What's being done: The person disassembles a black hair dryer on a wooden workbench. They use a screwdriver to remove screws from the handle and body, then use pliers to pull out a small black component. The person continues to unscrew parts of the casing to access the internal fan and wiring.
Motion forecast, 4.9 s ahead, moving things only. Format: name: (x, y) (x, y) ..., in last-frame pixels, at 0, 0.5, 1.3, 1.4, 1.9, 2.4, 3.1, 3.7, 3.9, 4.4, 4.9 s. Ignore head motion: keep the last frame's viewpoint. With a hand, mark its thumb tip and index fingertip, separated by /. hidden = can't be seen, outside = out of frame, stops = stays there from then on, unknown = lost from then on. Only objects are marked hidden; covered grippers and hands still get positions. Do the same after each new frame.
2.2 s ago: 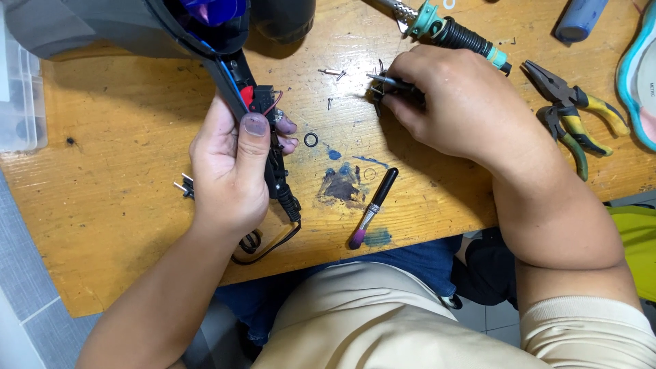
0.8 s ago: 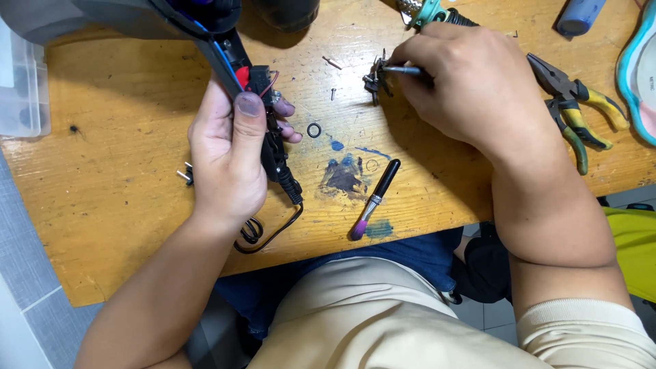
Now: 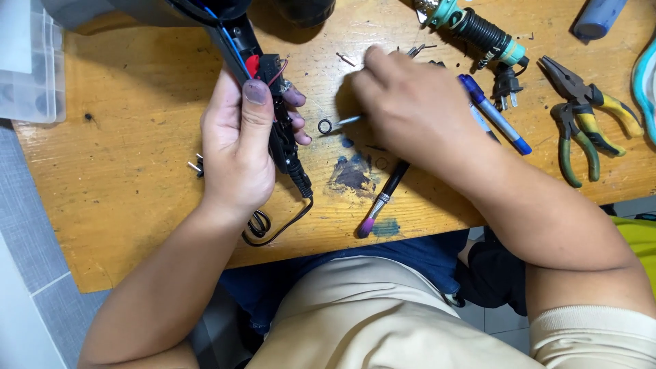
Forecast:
black hair dryer: (207, 12) (196, 24) (202, 31) (208, 31) (237, 29) outside outside outside outside outside outside
small black screwdriver: (354, 120) (408, 87) (325, 154) (323, 157) (341, 158) (348, 150) (343, 142) stops
black plastic switch cover: (270, 68) (257, 66) (265, 75) (269, 75) (297, 81) (304, 73) (299, 66) (297, 62) stops
left hand: (259, 88)/(278, 61) (240, 86)/(238, 24) (252, 99)/(272, 67) (256, 100)/(277, 67) (295, 114)/(288, 57) (300, 99)/(303, 64) (298, 96)/(283, 37) (295, 91)/(272, 26) (293, 89)/(269, 25) (291, 87)/(269, 20) (289, 85)/(263, 20)
right hand: (373, 89)/(365, 71) (405, 75)/(397, 53) (360, 166)/(336, 134) (359, 165)/(333, 135) (360, 172)/(346, 148) (354, 157)/(352, 149) (355, 146)/(358, 140) (353, 146)/(354, 133) (352, 147)/(350, 134) (351, 144)/(357, 134) (350, 143)/(356, 131)

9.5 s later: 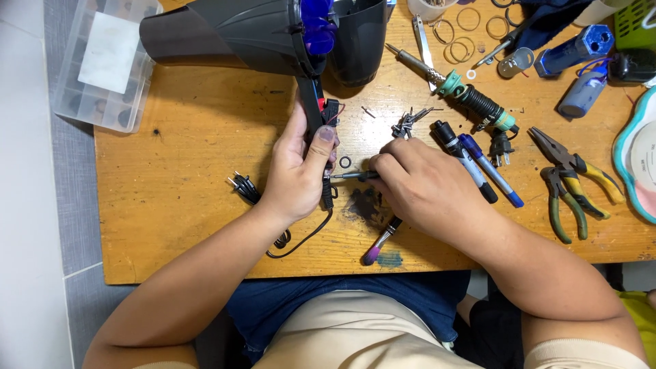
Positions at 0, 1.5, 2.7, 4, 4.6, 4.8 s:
small black screwdriver: (368, 175) (363, 178) (351, 192) (424, 138) (395, 152) (393, 156)
small black cord clamp: hidden hidden hidden (392, 131) (371, 158) (368, 163)
black plastic switch cover: (331, 109) (333, 111) (334, 107) (321, 111) (324, 120) (324, 120)
left hand: (328, 127)/(311, 81) (332, 132)/(321, 86) (333, 130)/(329, 89) (320, 125)/(304, 86) (366, 179)/(369, 150) (366, 173)/(367, 168)
right hand: (375, 179)/(377, 163) (377, 182)/(371, 167) (356, 190)/(343, 169) (402, 142)/(401, 131) (383, 162)/(380, 161) (380, 166)/(380, 162)

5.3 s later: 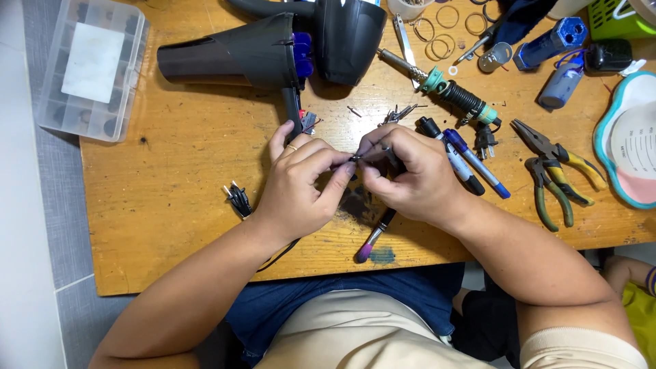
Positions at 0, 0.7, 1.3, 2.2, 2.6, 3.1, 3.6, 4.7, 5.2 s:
small black screwdriver: (392, 159) (394, 157) (438, 93) (408, 109) (468, 75) (461, 79) (457, 81) (377, 156) (335, 170)
small black cord clamp: (354, 158) (354, 160) (353, 160) (344, 153) (367, 156) hidden hidden (359, 154) (359, 154)
left hand: (353, 164)/(350, 162) (354, 166)/(347, 168) (347, 167)/(346, 169) (340, 157)/(330, 158) (363, 156)/(352, 150) (359, 105)/(353, 106) (349, 117)/(360, 108) outside (377, 360)/(355, 358)
right hand: (361, 159)/(368, 161) (358, 160)/(369, 150) (425, 108)/(426, 82) (400, 123)/(402, 99) (439, 76)/(446, 65) (436, 80)/(446, 73) (435, 84)/(442, 75) (374, 160)/(367, 137) (339, 167)/(330, 146)

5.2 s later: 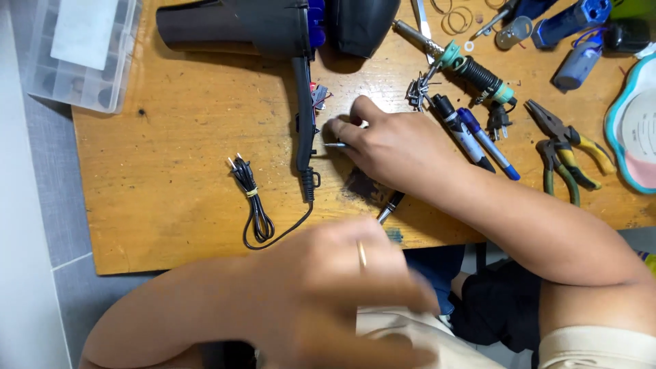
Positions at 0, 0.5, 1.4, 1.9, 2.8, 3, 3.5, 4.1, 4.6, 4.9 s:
black hair dryer: (287, 34) (287, 34) (279, 12) (300, 28) (332, 59) (328, 53) (315, 51) (318, 46) (323, 49) (312, 44)
small black screwdriver: (343, 146) (341, 132) (425, 67) (417, 117) (386, 145) (383, 148) (375, 155) (396, 114) (410, 89) (424, 78)
black plastic switch cover: (321, 95) (321, 95) (303, 80) (313, 94) hidden hidden (350, 154) (341, 122) (369, 123) (369, 123)
left hand: (399, 335)/(377, 334) (281, 223)/(280, 211) (311, 94)/(296, 98) (279, 82)/(331, 79) (327, 115)/(353, 91) (325, 113)/(352, 90) (316, 108)/(346, 84) (302, 98)/(335, 95) (299, 96)/(339, 101) (292, 91)/(330, 91)
right hand: (347, 142)/(339, 120) (381, 108)/(363, 98) (419, 76)/(422, 74) (391, 125)/(388, 89) (343, 165)/(372, 126) (346, 159)/(352, 115) (351, 162)/(364, 134) (367, 141)/(380, 97) (411, 92)/(395, 69) (422, 92)/(412, 68)

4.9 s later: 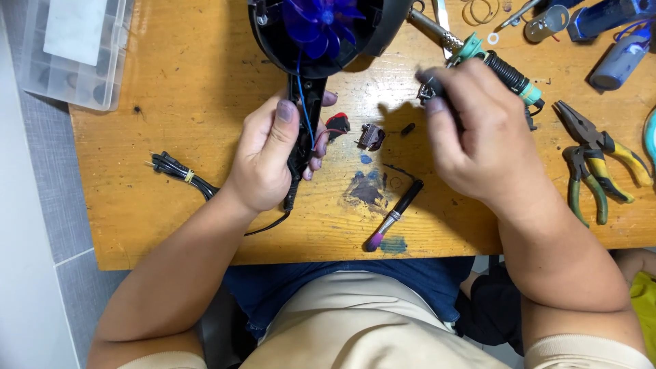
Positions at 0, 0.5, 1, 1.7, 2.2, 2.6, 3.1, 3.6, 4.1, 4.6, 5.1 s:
black hair dryer: (313, 49) (308, 48) (279, 35) (296, 47) (349, 76) (339, 68) (293, 48) (279, 36) (303, 34) (308, 36) (300, 48)
small black screwdriver: (436, 88) (412, 135) (440, 110) (423, 119) (470, 94) (545, 43) (520, 71) (483, 83) hidden hidden hidden
black plastic switch cover: (371, 136) (370, 131) (395, 111) (380, 114) stops
left hand: (289, 103)/(332, 98) (291, 99)/(333, 95) (270, 88)/(315, 82) (268, 99)/(330, 97) (309, 121)/(344, 156) (309, 126)/(340, 137) (291, 115)/(319, 118) (281, 103)/(312, 103) (289, 105)/(324, 110) (290, 106)/(329, 110) (346, 158)/(335, 113)
right hand: (432, 103)/(423, 76) (384, 149)/(382, 115) (407, 132)/(419, 84) (410, 128)/(408, 101) (456, 89)/(433, 68) (534, 37)/(520, 27) (495, 49)/(488, 45) (459, 86)/(476, 66) (445, 97)/(447, 83) (442, 113)/(437, 88) (411, 133)/(408, 123)

